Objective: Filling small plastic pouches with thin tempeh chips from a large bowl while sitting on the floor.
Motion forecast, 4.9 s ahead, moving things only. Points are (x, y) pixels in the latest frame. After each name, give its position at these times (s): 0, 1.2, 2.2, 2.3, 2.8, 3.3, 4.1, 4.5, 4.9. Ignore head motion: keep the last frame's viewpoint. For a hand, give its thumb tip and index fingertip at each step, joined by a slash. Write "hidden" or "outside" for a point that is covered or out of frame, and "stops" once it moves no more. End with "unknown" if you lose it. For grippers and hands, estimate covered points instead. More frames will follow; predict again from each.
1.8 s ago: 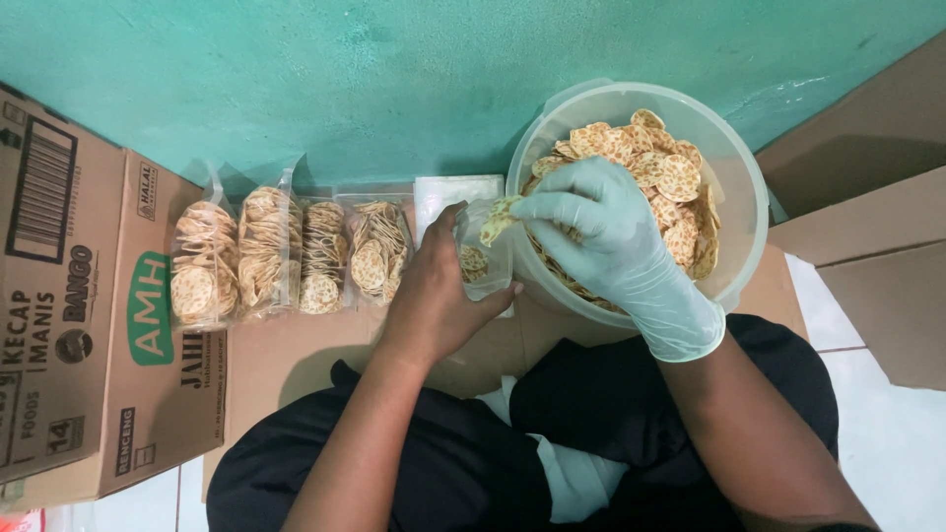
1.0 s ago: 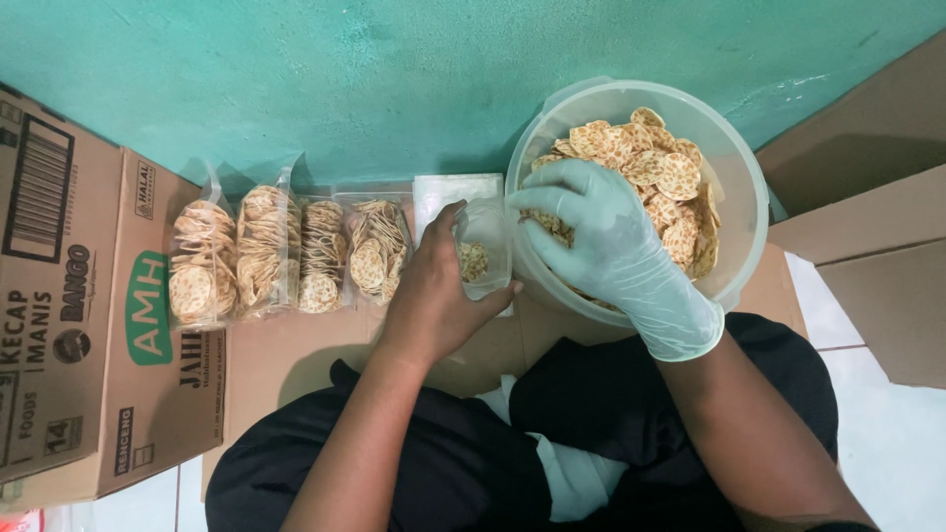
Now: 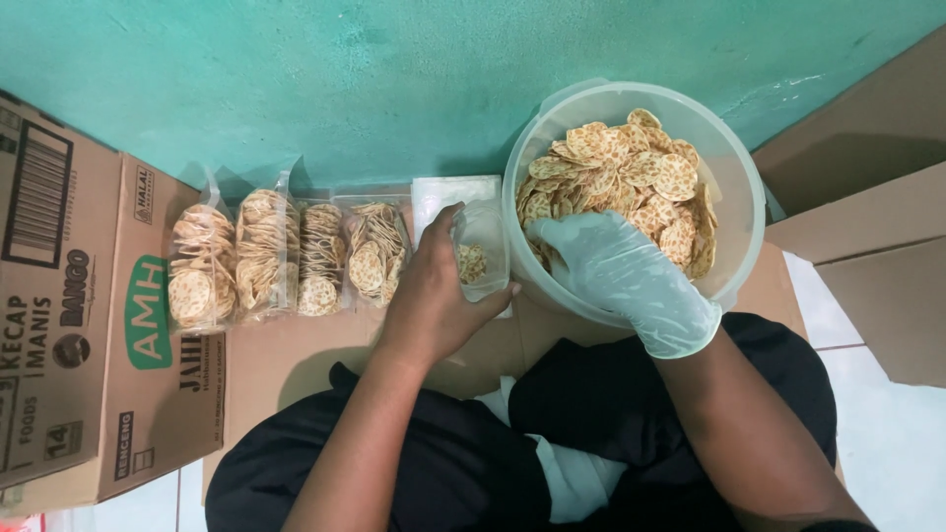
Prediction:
thin tempeh chip: hidden (534, 200) (470, 263) hidden hidden hidden hidden hidden hidden
thin tempeh chip: hidden hidden hidden hidden hidden hidden (523, 212) (499, 238) (472, 265)
right hand: (554, 266)/(537, 236) (541, 208)/(527, 194) (533, 223)/(524, 203) (540, 230)/(532, 203) (545, 263)/(548, 234) (539, 247)/(536, 231) (529, 213)/(517, 202) (514, 232)/(503, 226) (521, 221)/(506, 215)

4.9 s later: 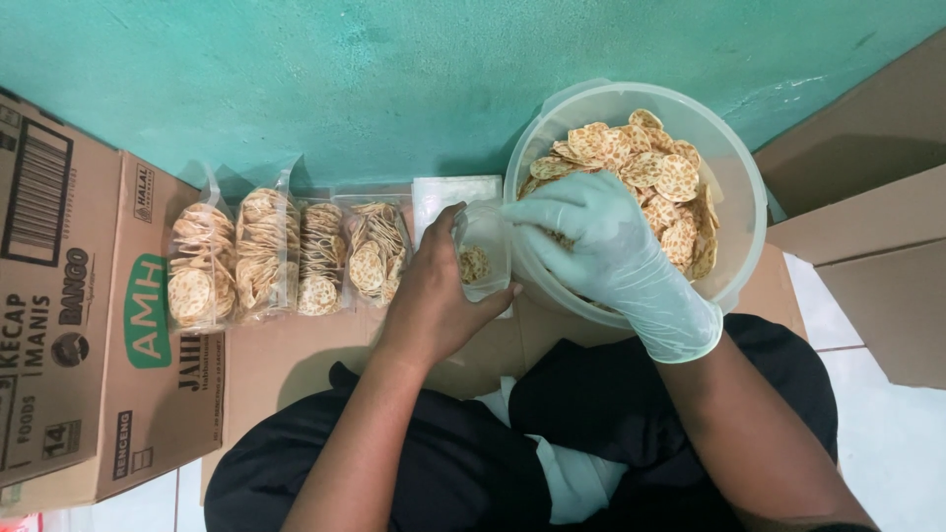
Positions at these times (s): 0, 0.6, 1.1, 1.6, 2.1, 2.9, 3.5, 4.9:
thin tempeh chip: hidden hidden hidden hidden (531, 205) (474, 264) hidden hidden
right hand: (522, 220)/(507, 214) (546, 263)/(533, 229) (554, 267)/(539, 225) (554, 258)/(540, 237) (546, 222)/(531, 204) (545, 219)/(511, 199) (550, 254)/(530, 225) (552, 250)/(548, 237)

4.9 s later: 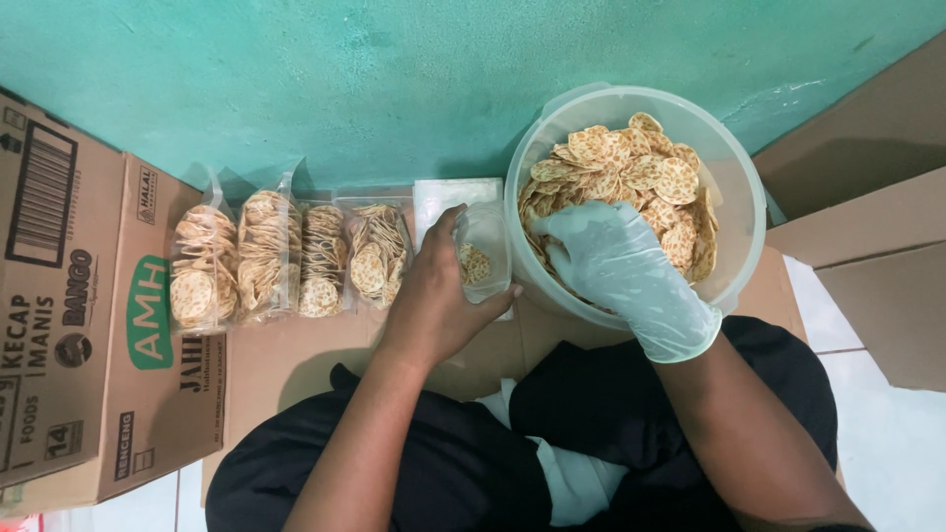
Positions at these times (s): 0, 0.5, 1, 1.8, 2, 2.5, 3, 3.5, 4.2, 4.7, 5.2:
thin tempeh chip: hidden hidden (527, 199) (475, 264) hidden hidden hidden hidden hidden hidden hidden
thin tempeh chip: hidden hidden hidden hidden hidden hidden hidden (540, 198) (495, 251) hidden hidden
right hand: (553, 252)/(549, 239) (551, 248)/(542, 228) (566, 207)/(535, 195) (551, 248)/(534, 228) (545, 265)/(534, 252) (549, 263)/(538, 254) (556, 233)/(542, 220) (561, 209)/(552, 188) (531, 225)/(520, 208) (549, 262)/(543, 231) (542, 261)/(533, 235)

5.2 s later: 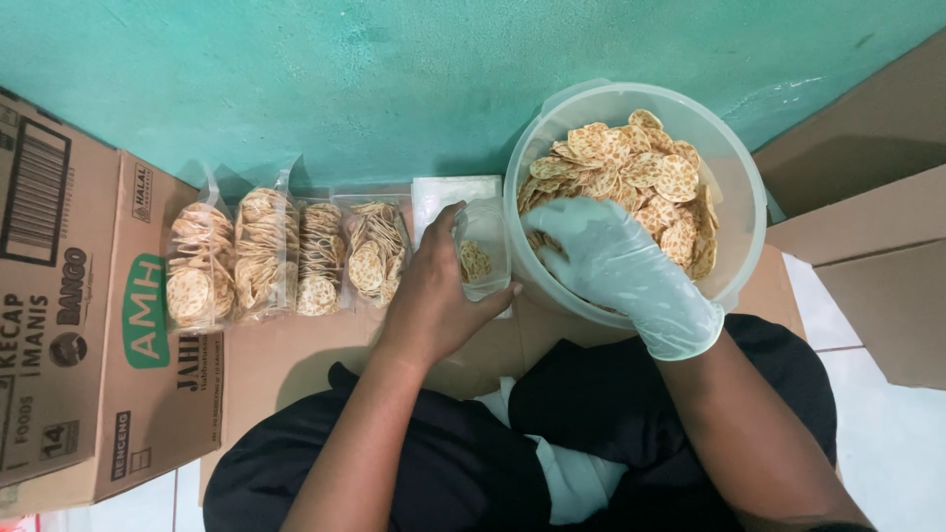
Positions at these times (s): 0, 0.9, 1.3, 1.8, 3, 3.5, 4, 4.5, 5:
thin tempeh chip: hidden hidden (529, 209) (505, 223) (475, 264) hidden hidden hidden hidden
thin tempeh chip: hidden hidden hidden hidden hidden (533, 214) (529, 189) (478, 260) hidden
right hand: (542, 258)/(532, 233) (541, 228)/(532, 215) (540, 210)/(527, 200) (528, 234)/(516, 223) (550, 272)/(532, 256) (553, 219)/(541, 204) (550, 197)/(548, 183) (535, 227)/(515, 211) (551, 259)/(542, 234)

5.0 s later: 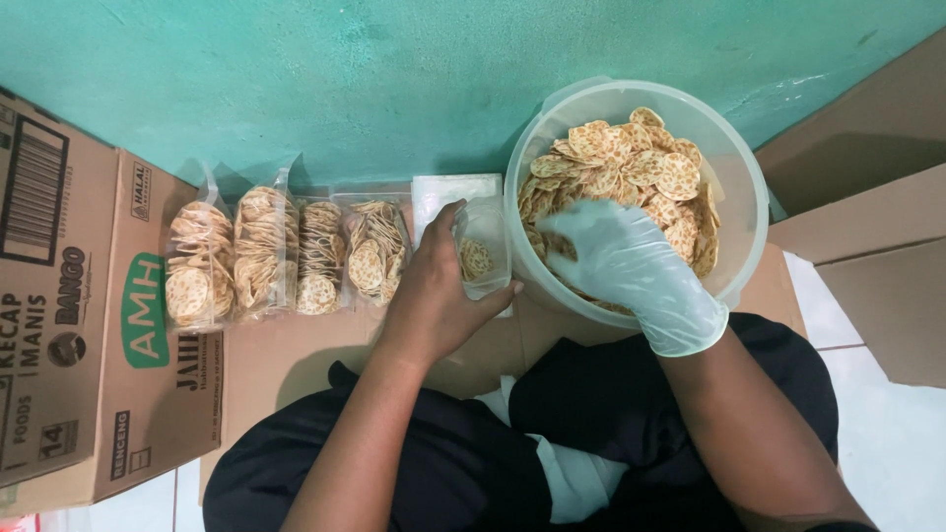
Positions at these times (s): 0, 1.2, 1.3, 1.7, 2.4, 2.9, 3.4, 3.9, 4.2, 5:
thin tempeh chip: hidden hidden hidden hidden hidden hidden hidden (535, 199) (494, 223) (475, 258)
right hand: (550, 255)/(542, 230) (549, 221)/(542, 206) (550, 219)/(543, 206) (555, 214)/(545, 198) (541, 207)/(519, 187) (551, 266)/(539, 263) (545, 252)/(531, 243) (561, 200)/(538, 187) (546, 227)/(510, 201) (565, 266)/(563, 228)

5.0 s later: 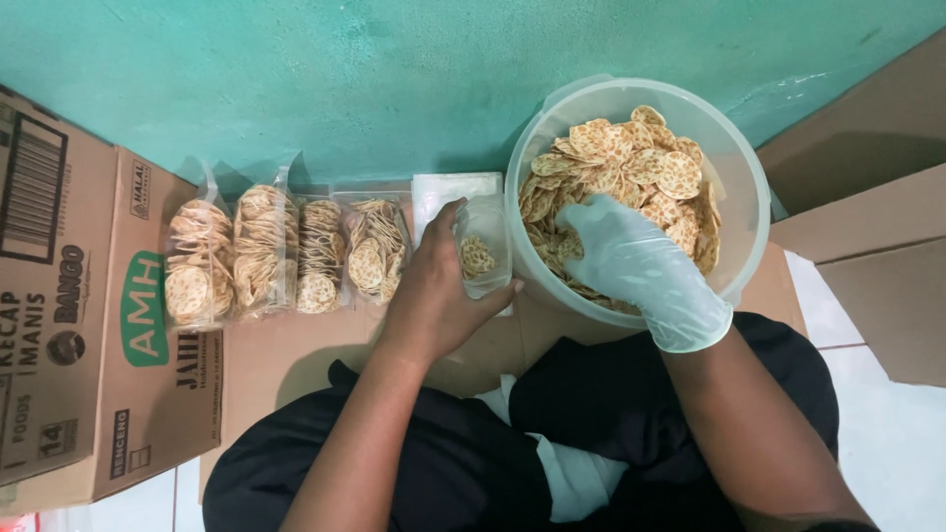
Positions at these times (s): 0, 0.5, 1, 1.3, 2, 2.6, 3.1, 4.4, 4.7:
thin tempeh chip: hidden (539, 218) (531, 207) (540, 199) (496, 242) (480, 259) hidden hidden hidden
right hand: (567, 265)/(565, 226) (551, 233)/(527, 205) (549, 212)/(539, 199) (557, 194)/(549, 171) (520, 230)/(518, 225) (545, 210)/(520, 190) (552, 267)/(547, 245) (554, 221)/(529, 185) (560, 250)/(543, 198)

